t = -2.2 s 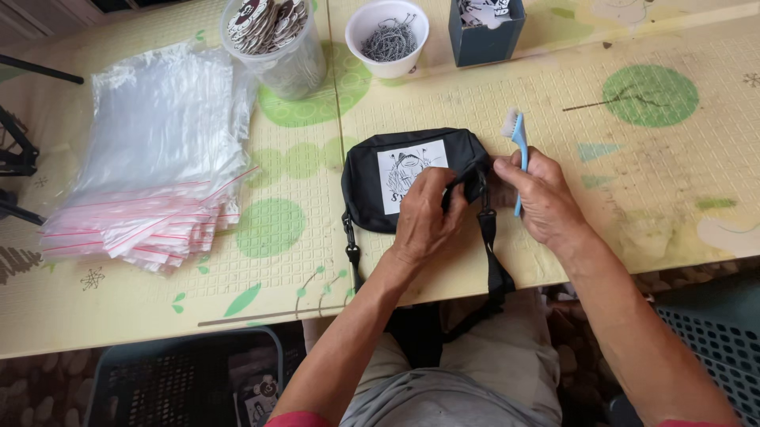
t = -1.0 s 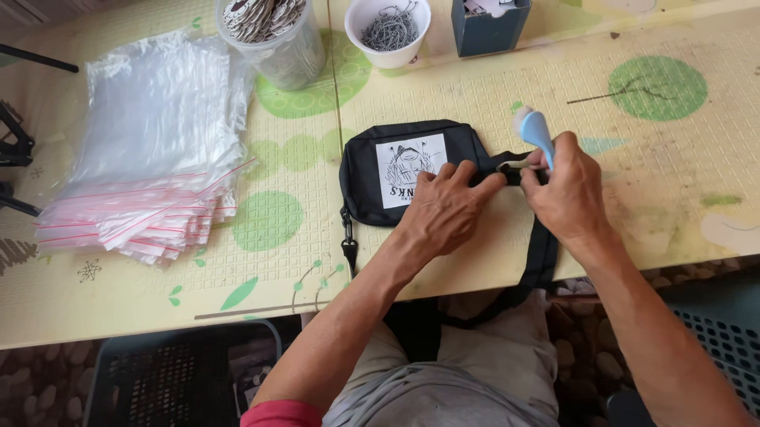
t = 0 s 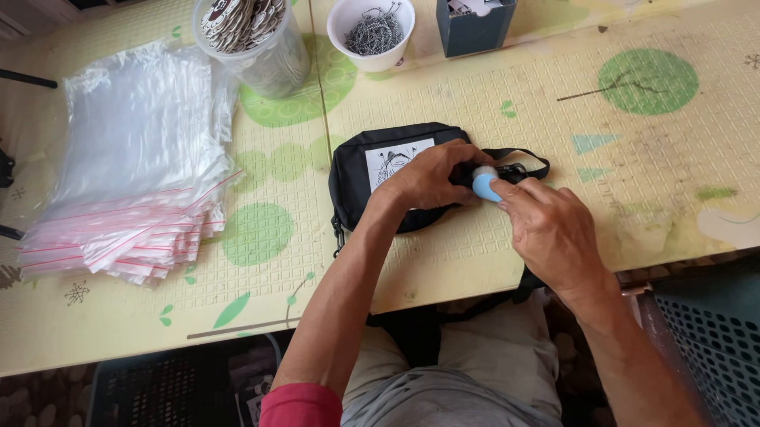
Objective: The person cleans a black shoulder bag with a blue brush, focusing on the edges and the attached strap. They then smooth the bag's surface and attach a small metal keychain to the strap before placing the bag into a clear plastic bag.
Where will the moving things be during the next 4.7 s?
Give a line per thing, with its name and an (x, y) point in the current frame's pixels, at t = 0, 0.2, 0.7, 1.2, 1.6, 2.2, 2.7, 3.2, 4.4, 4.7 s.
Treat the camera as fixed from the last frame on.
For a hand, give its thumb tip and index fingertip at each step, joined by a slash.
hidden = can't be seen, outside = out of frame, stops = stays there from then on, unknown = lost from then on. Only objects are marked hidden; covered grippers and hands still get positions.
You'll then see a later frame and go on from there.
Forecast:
small blue brush: (494, 192) (504, 196) (495, 181) (502, 193) (503, 181) (481, 229) (497, 229) (514, 228) (449, 210) (351, 229)
left hand: (475, 204)/(491, 165) (474, 203)/(489, 165) (475, 202)/(488, 162) (474, 196)/(489, 160) (474, 195)/(488, 162) (481, 140)/(485, 164) (469, 127)/(487, 165) (426, 242)/(426, 203) (413, 175)/(410, 181) (411, 170)/(410, 175)
right hand: (499, 202)/(488, 185) (516, 201)/(503, 190) (505, 188)/(491, 166) (513, 203)/(500, 179) (512, 192)/(495, 175) (487, 230)/(467, 218) (385, 276)/(377, 275) (521, 249)/(520, 223) (458, 226)/(452, 210) (366, 253)/(356, 238)

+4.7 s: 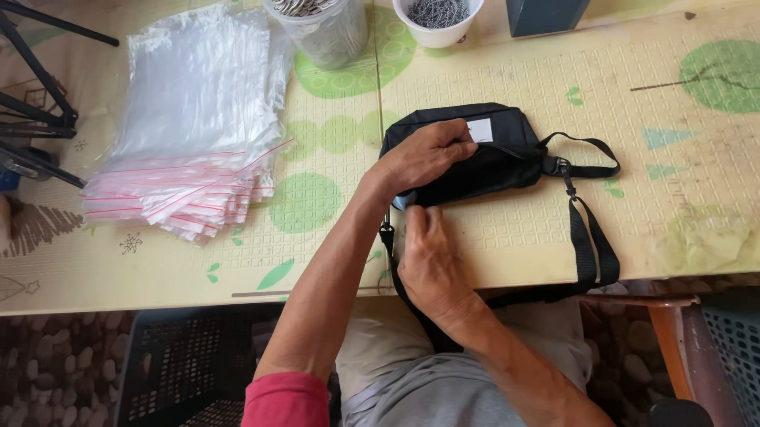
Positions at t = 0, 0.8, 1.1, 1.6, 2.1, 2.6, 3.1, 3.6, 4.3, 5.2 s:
small blue brush: (404, 204) (454, 216) (450, 199) (453, 185) (451, 185) (373, 193) (371, 190) (380, 175) (387, 178) (387, 167)
left hand: (471, 149)/(469, 155) (474, 153)/(468, 161) (484, 152)/(475, 170) (432, 204)/(401, 157) (361, 180)/(382, 168) (362, 175)/(380, 165) (366, 170)/(378, 163) (363, 174)/(372, 153) (364, 203)/(341, 176) (365, 206)/(347, 186)
right hand: (417, 230)/(408, 214) (468, 239)/(456, 222) (465, 217)/(456, 198) (466, 204)/(457, 185) (467, 204)/(457, 185) (397, 193)/(378, 195) (388, 179)/(384, 193) (393, 173)/(389, 177) (400, 182)/(393, 178) (400, 173)/(393, 167)

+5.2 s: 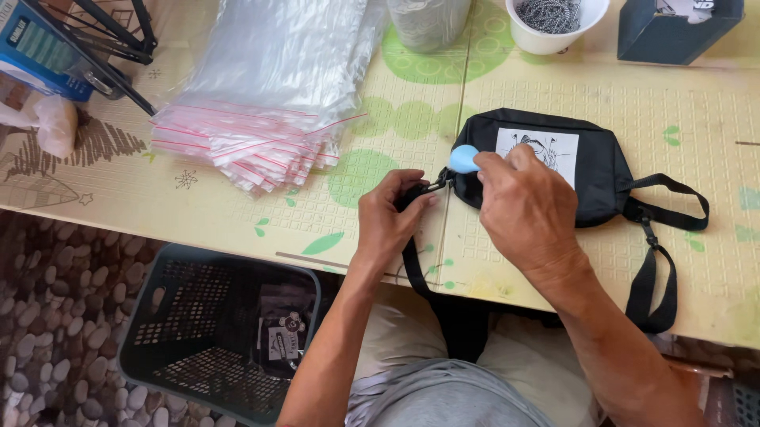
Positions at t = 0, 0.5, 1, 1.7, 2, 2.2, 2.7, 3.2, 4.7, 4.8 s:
small blue brush: (473, 163) (442, 199) (458, 207) (458, 194) (457, 201) (465, 182) (458, 187) (442, 190) (468, 207) (465, 207)
left hand: (436, 197)/(422, 173) (435, 205)/(424, 177) (431, 208)/(429, 182) (428, 209)/(435, 206) (426, 206)/(424, 201) (423, 206)/(426, 205) (425, 211)/(429, 208) (428, 210)/(432, 211) (424, 196)/(425, 186) (421, 193)/(426, 184)
right hand: (486, 172)/(478, 164) (454, 207)/(447, 201) (472, 215)/(464, 210) (473, 199)/(466, 197) (472, 206)/(463, 201) (480, 194)/(472, 183) (473, 196)/(465, 188) (452, 196)/(447, 189) (480, 220)/(473, 205) (477, 220)/(470, 206)

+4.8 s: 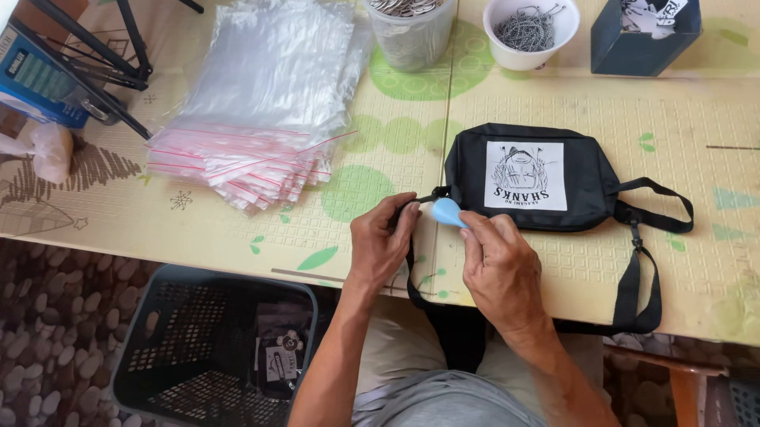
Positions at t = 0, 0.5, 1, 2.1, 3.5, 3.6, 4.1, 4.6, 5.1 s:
small blue brush: (455, 217) (443, 212) (434, 215) (480, 209) (457, 199) (452, 197) (480, 200) (472, 159) (707, 213)
left hand: (413, 206)/(417, 197) (408, 204)/(418, 195) (401, 198)/(413, 189) (426, 199)/(427, 190) (442, 208)/(411, 196) (440, 208)/(408, 196) (436, 210)/(416, 192) (447, 215)/(440, 204) (431, 203)/(431, 184)
right hand: (468, 230)/(460, 216) (456, 224)/(448, 211) (446, 229)/(438, 219) (493, 219)/(485, 210) (474, 209)/(458, 198) (470, 204)/(451, 197) (494, 212)/(484, 201) (482, 169)/(474, 162) (713, 228)/(719, 207)

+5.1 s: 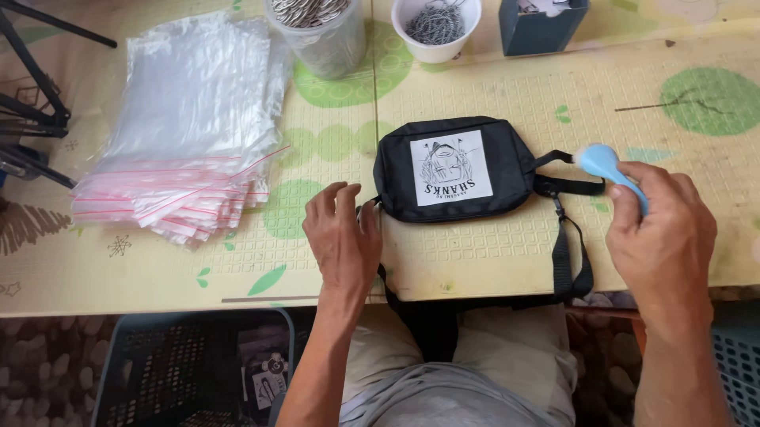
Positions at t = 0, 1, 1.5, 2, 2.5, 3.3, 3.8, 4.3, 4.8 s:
small blue brush: (613, 174) (558, 198) (563, 203) (556, 184) (569, 198) (580, 165) (535, 157) (559, 148) (563, 171)
left hand: (365, 207)/(360, 189) (515, 180)/(525, 168) (514, 181)/(522, 168) (513, 184)/(522, 172) (507, 176)/(515, 167) (537, 157)/(519, 156) (501, 153)/(497, 149) (543, 153)/(509, 151) (510, 168)/(504, 151)
right hand: (620, 188)/(621, 168) (573, 215)/(557, 192) (581, 222)/(562, 193) (572, 196)/(553, 172) (588, 214)/(575, 189) (578, 172)/(582, 163) (546, 165)/(532, 161) (572, 155)/(565, 144) (578, 187)/(563, 164)

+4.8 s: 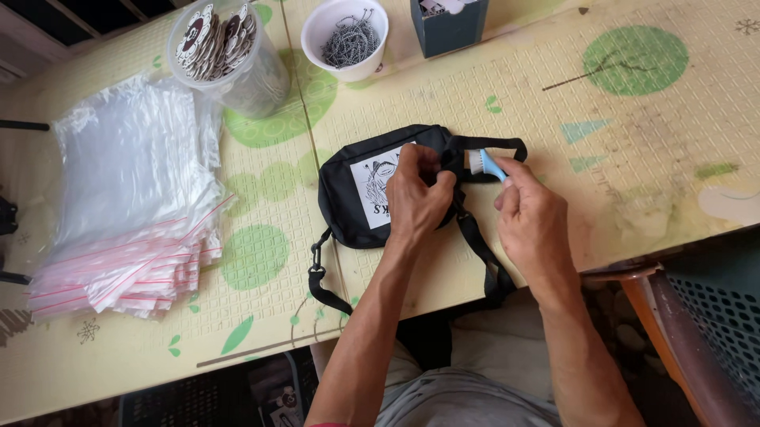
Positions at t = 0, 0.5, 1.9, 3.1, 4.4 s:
small blue brush: (494, 170) (476, 173) (514, 184) (492, 202) (519, 210)
left hand: (443, 177)/(435, 160) (433, 170)/(429, 159) (467, 213)/(466, 197) (447, 198)/(462, 193) (464, 222)/(463, 198)
right hand: (511, 182)/(493, 162) (492, 188)/(475, 167) (533, 210)/(529, 184) (509, 220)/(496, 196) (524, 227)/(514, 206)

